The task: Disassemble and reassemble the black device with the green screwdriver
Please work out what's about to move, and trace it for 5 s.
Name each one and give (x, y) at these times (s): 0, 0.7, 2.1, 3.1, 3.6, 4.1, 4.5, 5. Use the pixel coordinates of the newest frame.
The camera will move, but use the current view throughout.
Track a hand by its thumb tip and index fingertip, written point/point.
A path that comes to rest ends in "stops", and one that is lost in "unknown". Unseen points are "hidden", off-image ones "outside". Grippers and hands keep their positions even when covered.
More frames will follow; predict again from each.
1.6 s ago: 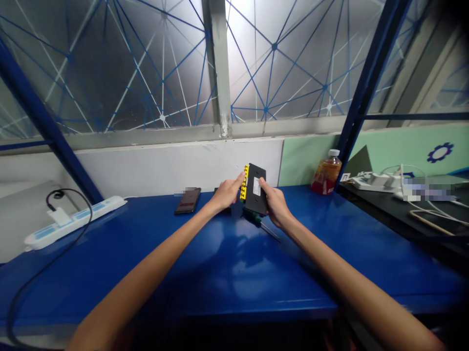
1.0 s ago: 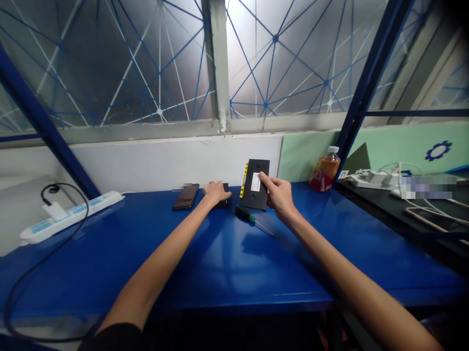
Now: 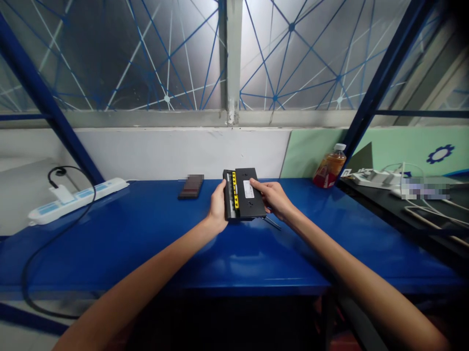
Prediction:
left hand: (227, 181)/(242, 178) (236, 184)/(245, 187) (234, 179)/(239, 184) (233, 177)/(236, 183) (237, 183)/(238, 179) (245, 202)/(238, 178) (246, 208)/(240, 186) (244, 209)/(242, 180)
right hand: (250, 179)/(253, 195) (247, 184)/(254, 202) (244, 187)/(251, 205) (245, 190)/(251, 205) (243, 190)/(250, 205) (245, 190)/(249, 207) (236, 210)/(246, 207) (236, 203)/(243, 207)

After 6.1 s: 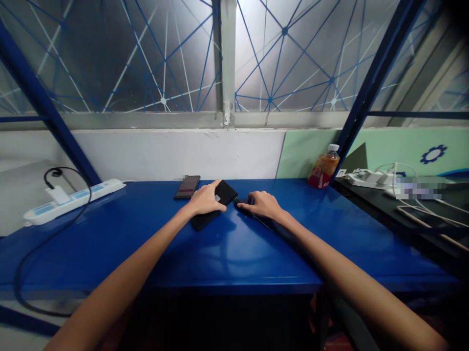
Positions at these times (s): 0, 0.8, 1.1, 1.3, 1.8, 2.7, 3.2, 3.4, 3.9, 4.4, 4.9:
black network switch with yellow ports: (215, 204) (211, 212) stops
green and black screwdriver: (245, 208) (257, 185) (254, 184) (252, 185) (252, 185) (252, 181) stops
left hand: (225, 209)/(226, 184) (220, 220)/(226, 198) (219, 222)/(229, 202) (219, 224)/(230, 204) (235, 213)/(235, 205) (236, 203)/(234, 204) (237, 200)/(237, 202) stops
right hand: (239, 204)/(250, 206) (254, 177)/(257, 183) (254, 178)/(255, 181) (251, 180)/(253, 182) (251, 178)/(254, 181) (253, 175)/(255, 177) (256, 173)/(256, 175) (257, 172)/(257, 175) (259, 171)/(259, 174) (258, 173)/(258, 176) (256, 175)/(257, 177)

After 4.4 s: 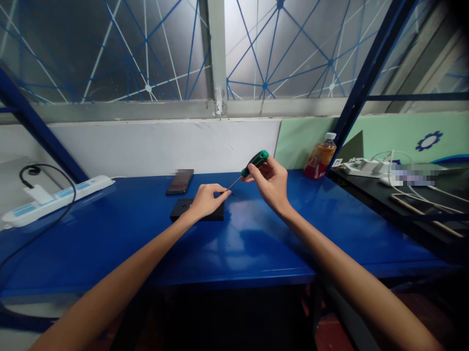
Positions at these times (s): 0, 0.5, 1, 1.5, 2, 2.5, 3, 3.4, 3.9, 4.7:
black network switch with yellow ports: (197, 211) (197, 211) (197, 211) (204, 208) (204, 200) stops
green and black screwdriver: (246, 171) (246, 172) (246, 172) (252, 168) (254, 164) (254, 164) (253, 165) (254, 168) stops
left hand: (231, 192)/(232, 195) (231, 193)/(231, 195) (233, 195)/(232, 195) (224, 224)/(232, 192) (226, 204)/(230, 172) (226, 203)/(230, 172) (225, 203)/(230, 173) (226, 204)/(231, 175) stops
right hand: (250, 165)/(251, 168) (248, 167)/(250, 169) (246, 168)/(249, 168) (254, 161)/(265, 145) (258, 157)/(271, 147) (258, 157)/(272, 148) (257, 158)/(272, 150) (261, 157)/(265, 150) stops

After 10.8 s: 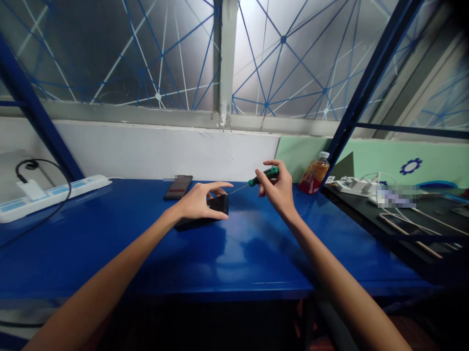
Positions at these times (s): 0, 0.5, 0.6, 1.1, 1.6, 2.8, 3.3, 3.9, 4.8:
left hand: (226, 216)/(233, 187) (226, 218)/(233, 189) (225, 220)/(232, 191) (223, 226)/(230, 197) (227, 213)/(229, 199) (224, 202)/(225, 203) (225, 202)/(228, 203) (223, 227)/(231, 196) (225, 207)/(228, 182)
right hand: (259, 171)/(264, 166) (255, 173)/(261, 169) (256, 173)/(261, 172) (248, 183)/(253, 182) (250, 181)/(255, 180) (251, 177)/(256, 177) (251, 177)/(257, 176) (252, 176)/(257, 176) (256, 172)/(262, 172)

